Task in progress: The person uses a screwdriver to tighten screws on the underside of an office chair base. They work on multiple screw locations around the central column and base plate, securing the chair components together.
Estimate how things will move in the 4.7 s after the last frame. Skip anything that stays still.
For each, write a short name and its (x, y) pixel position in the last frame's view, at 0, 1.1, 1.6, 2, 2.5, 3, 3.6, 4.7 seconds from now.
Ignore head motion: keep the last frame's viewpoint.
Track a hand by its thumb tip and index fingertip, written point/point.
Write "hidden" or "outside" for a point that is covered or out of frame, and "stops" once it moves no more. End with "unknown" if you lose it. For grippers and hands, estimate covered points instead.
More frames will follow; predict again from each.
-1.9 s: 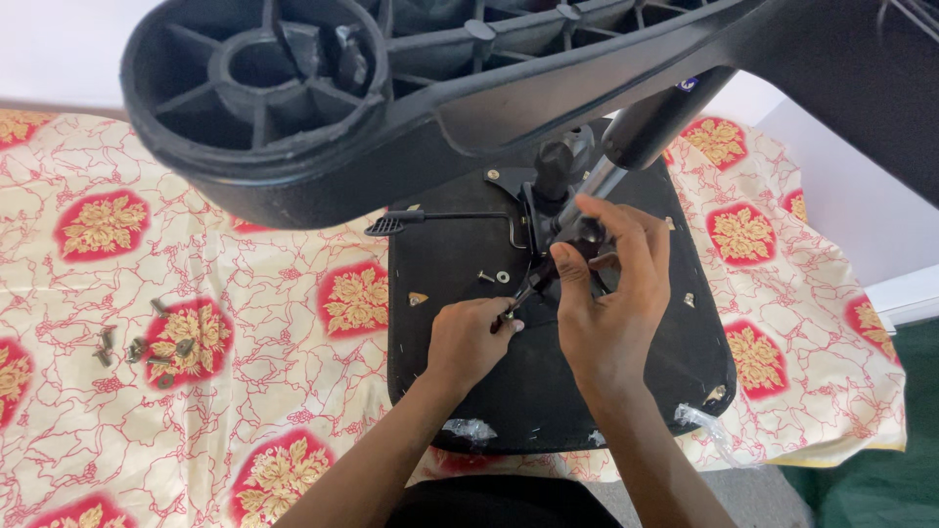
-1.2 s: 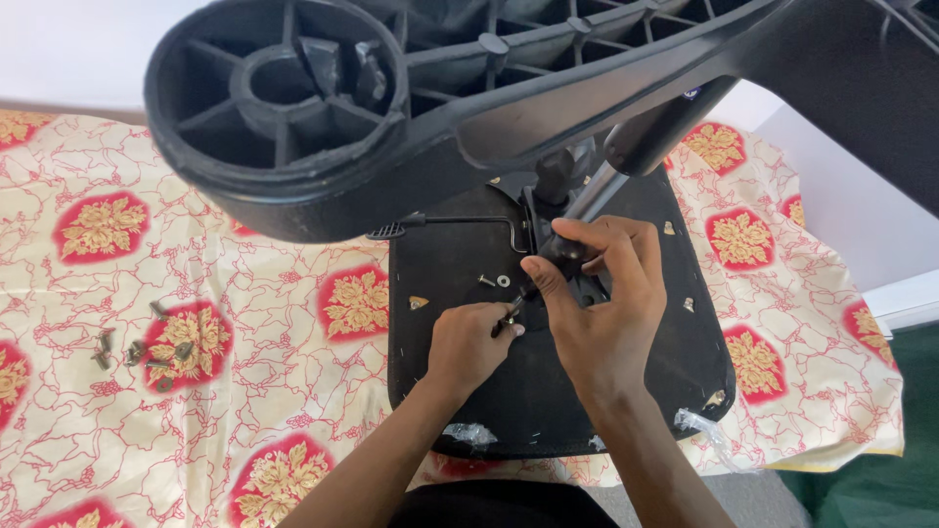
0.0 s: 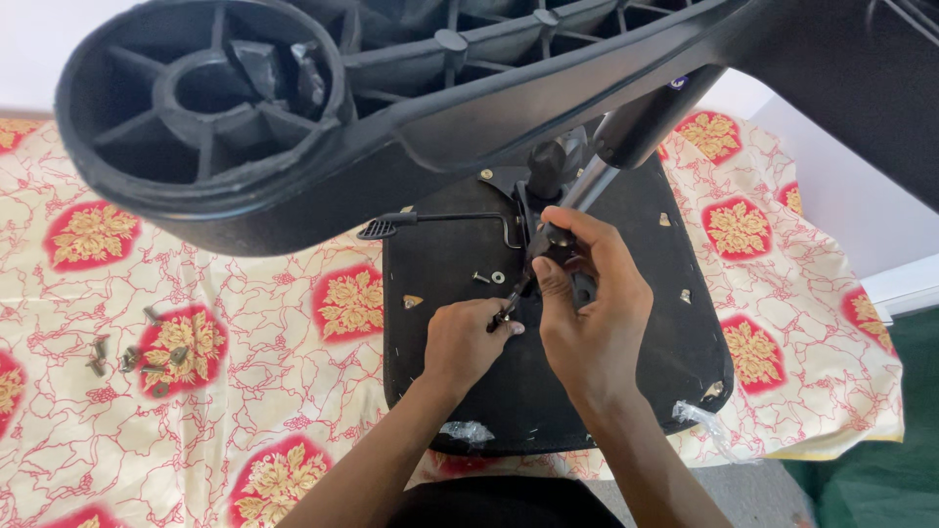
black-handled screwdriver: (531, 270) (532, 275) (536, 274) (534, 276) (535, 274) (540, 268) (552, 278) (561, 309)
left hand: (521, 328)/(509, 309) (522, 324)/(508, 310) (521, 325)/(509, 307) (521, 325)/(508, 311) (522, 324)/(508, 310) (518, 324)/(514, 299) (514, 318)/(507, 305) (499, 300)/(497, 279)
right hand: (535, 255)/(553, 214) (526, 272)/(545, 229) (514, 267)/(545, 233) (524, 273)/(543, 240) (534, 265)/(547, 231) (543, 270)/(570, 219) (573, 270)/(589, 234) (598, 308)/(613, 300)

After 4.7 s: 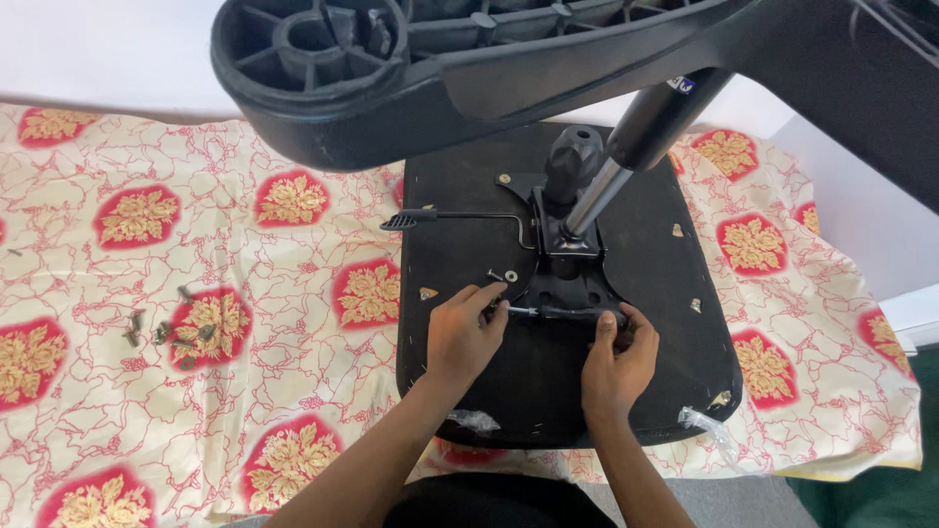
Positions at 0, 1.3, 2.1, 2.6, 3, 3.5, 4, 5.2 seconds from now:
black-handled screwdriver: (569, 314) (577, 305) (576, 299) (605, 296) (613, 294) (607, 290) (604, 295) (575, 325)
black five-legged chair base: (631, 44) (631, 44) (631, 44) (631, 44) (631, 44) (631, 44) (631, 44) outside
left hand: (509, 300)/(507, 279) (499, 267)/(510, 257) (491, 307)/(485, 274) (507, 301)/(514, 285) (473, 282)/(479, 256) (510, 306)/(506, 271) (531, 319)/(529, 316) (511, 328)/(514, 323)
right hand: (605, 314)/(621, 308) (631, 310)/(634, 302) (609, 289)/(658, 281) (647, 283)/(690, 272) (667, 283)/(701, 277) (662, 280)/(700, 275) (612, 297)/(668, 259) (877, 262)/(897, 217)

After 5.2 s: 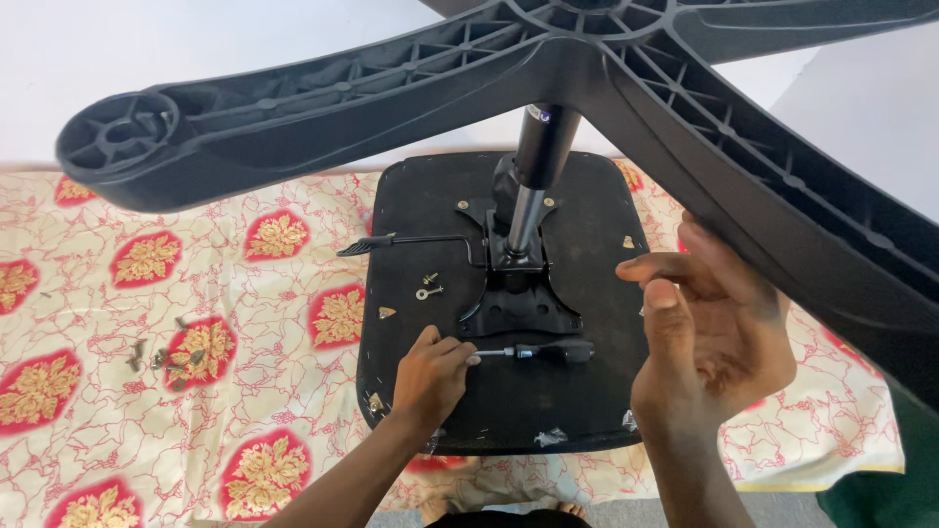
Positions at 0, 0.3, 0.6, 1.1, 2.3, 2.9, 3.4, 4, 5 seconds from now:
black-handled screwdriver: (534, 352) (582, 361) (680, 347) (686, 321) (698, 320) (694, 350) (685, 362) (698, 364) (700, 359)
black five-legged chair base: (572, 59) (566, 50) (610, 75) (621, 80) (599, 72) stops
left hand: (472, 356)/(475, 352) (514, 359)/(519, 356) (613, 353)/(617, 347) (626, 338)/(627, 338) (655, 387)/(643, 379) (655, 404)/(647, 397) (651, 394)/(640, 390) (653, 393)/(640, 393) (649, 393)/(633, 394)
right hand: (665, 278)/(690, 236) (722, 234)/(727, 201) (802, 224)/(781, 186) (821, 182)/(804, 142) (721, 318)/(728, 260) (707, 359)/(714, 308) (703, 370)/(709, 326) (713, 366)/(726, 332) (712, 366)/(725, 344)

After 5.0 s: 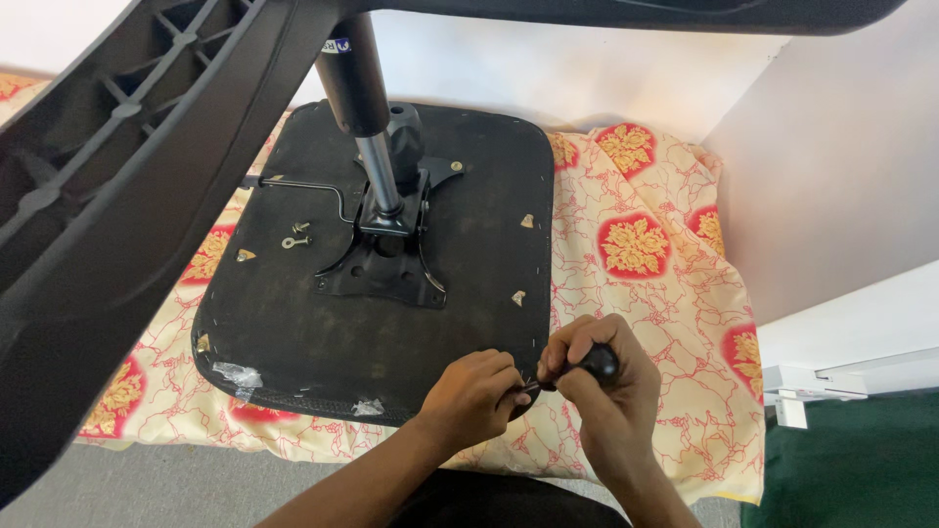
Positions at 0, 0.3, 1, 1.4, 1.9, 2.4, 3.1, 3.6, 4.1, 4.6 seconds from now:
black-handled screwdriver: (572, 370) (573, 365) (562, 341) (557, 340) (552, 344) (551, 340) (546, 344) (549, 347) stops
right hand: (565, 379)/(575, 357) (567, 370)/(575, 351) (567, 356)/(565, 334) (539, 341)/(553, 297) (541, 355)/(558, 308) (545, 345)/(553, 298) (548, 350)/(556, 300) (539, 359)/(558, 311) (563, 341)/(568, 300) (548, 347)/(571, 315)

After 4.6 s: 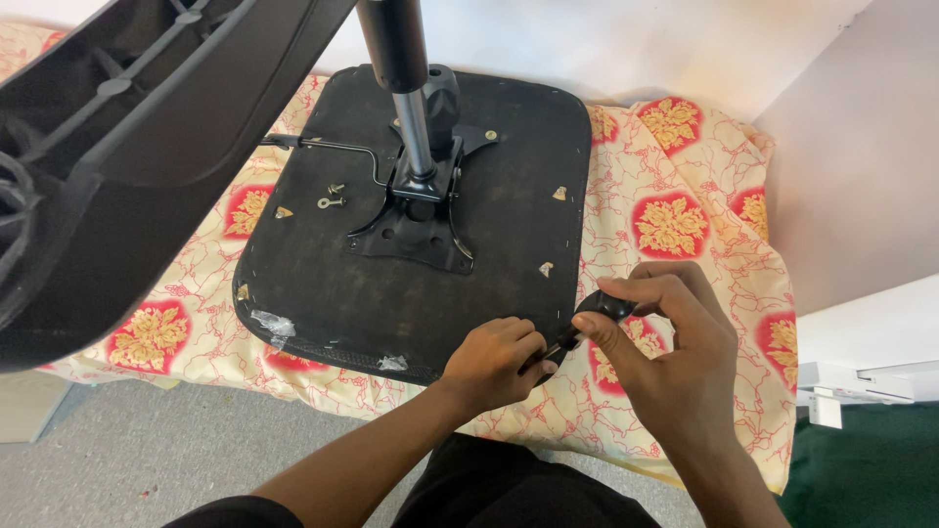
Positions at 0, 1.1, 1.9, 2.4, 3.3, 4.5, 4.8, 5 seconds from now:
right hand: (580, 319)/(607, 288) (579, 315)/(601, 269) (578, 322)/(601, 283) (562, 338)/(591, 282) (561, 330)/(591, 282) (597, 317)/(622, 282) (572, 330)/(606, 285) (571, 327)/(604, 289)

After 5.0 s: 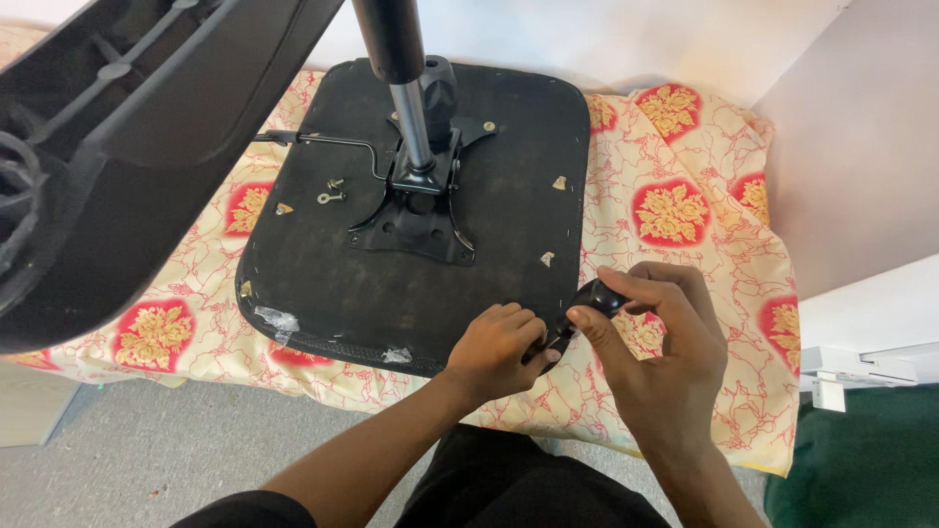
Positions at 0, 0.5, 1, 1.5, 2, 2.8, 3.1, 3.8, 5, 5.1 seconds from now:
right hand: (573, 313)/(606, 274) (586, 307)/(608, 270) (578, 311)/(613, 279) (582, 313)/(615, 276) (603, 302)/(624, 266) (595, 305)/(612, 267) (579, 314)/(613, 274) (588, 300)/(605, 263) (569, 293)/(590, 256) (572, 293)/(589, 255)

